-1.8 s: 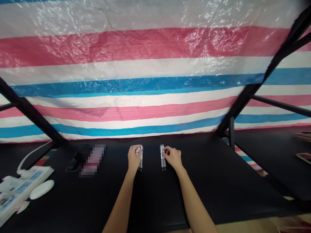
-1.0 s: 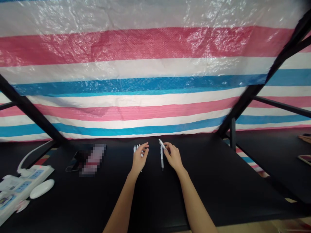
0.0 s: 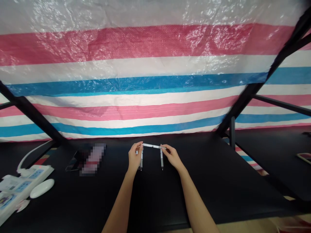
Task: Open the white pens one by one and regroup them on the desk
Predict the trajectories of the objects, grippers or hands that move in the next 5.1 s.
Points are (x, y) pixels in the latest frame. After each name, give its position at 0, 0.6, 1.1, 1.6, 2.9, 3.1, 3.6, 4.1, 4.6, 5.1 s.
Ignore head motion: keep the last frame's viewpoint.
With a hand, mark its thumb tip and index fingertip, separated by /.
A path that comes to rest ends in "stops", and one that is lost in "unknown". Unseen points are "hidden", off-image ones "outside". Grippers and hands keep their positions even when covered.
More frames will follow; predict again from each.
left hand: (142, 145)/(143, 143) (147, 148)/(147, 147) (144, 146)/(144, 152) (142, 145)/(140, 153) (146, 147)/(148, 148) (146, 146)/(147, 145) (141, 144)/(141, 153) (145, 146)/(145, 144) (144, 146)/(145, 147) (145, 147)/(146, 148)
right hand: (162, 148)/(159, 147) (165, 146)/(171, 155) (163, 146)/(168, 155) (160, 148)/(164, 157) (164, 146)/(169, 155) (165, 144)/(169, 155) (162, 150)/(162, 148) (165, 146)/(165, 145) stops

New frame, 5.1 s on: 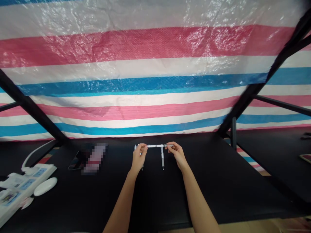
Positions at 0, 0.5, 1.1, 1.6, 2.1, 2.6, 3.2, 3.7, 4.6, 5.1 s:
white pen with grey grip: (158, 146) (158, 145) (155, 145) (150, 144) (153, 145) (154, 147) (155, 147) (156, 147) (155, 148) (155, 145)
left hand: (146, 146)/(147, 147) (146, 146)/(147, 147) (139, 143)/(141, 150) (134, 143)/(135, 150) (137, 143)/(138, 151) (142, 144)/(143, 152) (142, 145)/(144, 150) (144, 146)/(146, 146) (146, 146)/(145, 145) (141, 143)/(142, 142)
right hand: (167, 145)/(167, 145) (167, 145)/(167, 145) (168, 145)/(168, 144) (173, 143)/(172, 143) (169, 144)/(169, 144) (163, 147)/(162, 146) (164, 145)/(163, 147) (167, 143)/(166, 154) stops

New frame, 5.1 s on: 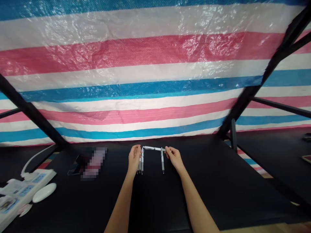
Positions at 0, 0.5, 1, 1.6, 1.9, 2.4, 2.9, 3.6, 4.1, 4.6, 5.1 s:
white pen with grey grip: (155, 148) (154, 150) (155, 151) (153, 151) (152, 152) (151, 154) (138, 163) (138, 164) stops
left hand: (141, 147)/(141, 146) (143, 148)/(143, 147) (145, 149)/(143, 147) (144, 148)/(144, 148) (144, 149)/(144, 146) (138, 145)/(141, 145) (132, 145)/(132, 154) (135, 147)/(134, 154) stops
right hand: (166, 147)/(166, 155) (163, 150)/(162, 149) (164, 148)/(165, 154) (162, 150)/(161, 151) (162, 151)/(162, 156) (156, 155)/(157, 160) (163, 148)/(162, 155) (172, 144)/(169, 151) stops

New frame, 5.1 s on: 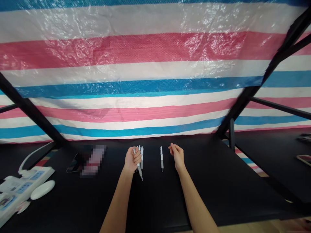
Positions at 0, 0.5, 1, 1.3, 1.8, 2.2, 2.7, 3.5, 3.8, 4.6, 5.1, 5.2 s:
white pen with grey grip: (138, 164) (138, 164) (143, 157) (146, 153) (144, 159) stops
white pen with grey grip: (162, 159) (162, 159) (162, 159) (162, 159) (162, 159) (161, 149) (155, 152) (154, 150) stops
left hand: (136, 146)/(134, 152) (136, 146)/(134, 152) (144, 149)/(141, 142) (148, 153)/(147, 143) (144, 154)/(147, 153) (144, 152)/(146, 148) (148, 150)/(150, 147) (144, 147)/(142, 156) (144, 146)/(145, 152) (144, 148)/(146, 149) (145, 148)/(146, 150) (144, 148)/(145, 152)
right hand: (171, 142)/(169, 149) (172, 142)/(169, 149) (166, 145)/(166, 152) (161, 154)/(162, 153) (161, 158)/(159, 156) (162, 152)/(160, 149) (160, 151)/(157, 152) (162, 149)/(159, 150) (162, 148)/(160, 148) (166, 146)/(163, 148) stops

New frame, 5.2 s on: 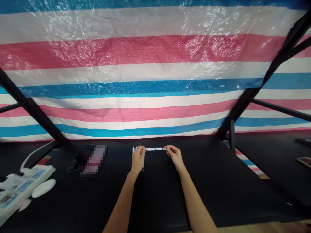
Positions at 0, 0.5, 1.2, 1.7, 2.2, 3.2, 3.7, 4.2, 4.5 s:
left hand: (145, 148)/(145, 152) (145, 148)/(146, 149) (143, 147)/(144, 153) (135, 145)/(137, 153) (135, 145)/(136, 153) (142, 146)/(143, 153) (145, 148)/(146, 150) (142, 145)/(145, 154) (144, 146)/(147, 148)
right hand: (166, 146)/(164, 148) (167, 146)/(164, 148) (166, 146)/(164, 148) (171, 145)/(168, 147) (171, 144)/(169, 146) (164, 147)/(161, 149) (166, 145)/(167, 155) (165, 147)/(165, 152) (164, 147)/(163, 149)

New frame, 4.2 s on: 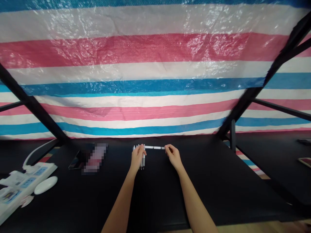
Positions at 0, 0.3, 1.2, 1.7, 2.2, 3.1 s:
white pen with grey grip: (155, 148) (156, 148) (155, 148) (155, 149) (152, 148) (147, 153)
left hand: (143, 144)/(146, 153) (145, 144)/(147, 147) (146, 145)/(147, 145) (147, 147)/(146, 143) (145, 146)/(144, 143) (144, 144)/(139, 138)
right hand: (165, 146)/(165, 151) (165, 146)/(164, 148) (164, 147)/(164, 149) (165, 145)/(165, 157) (162, 149)/(162, 153) (153, 158)/(154, 166)

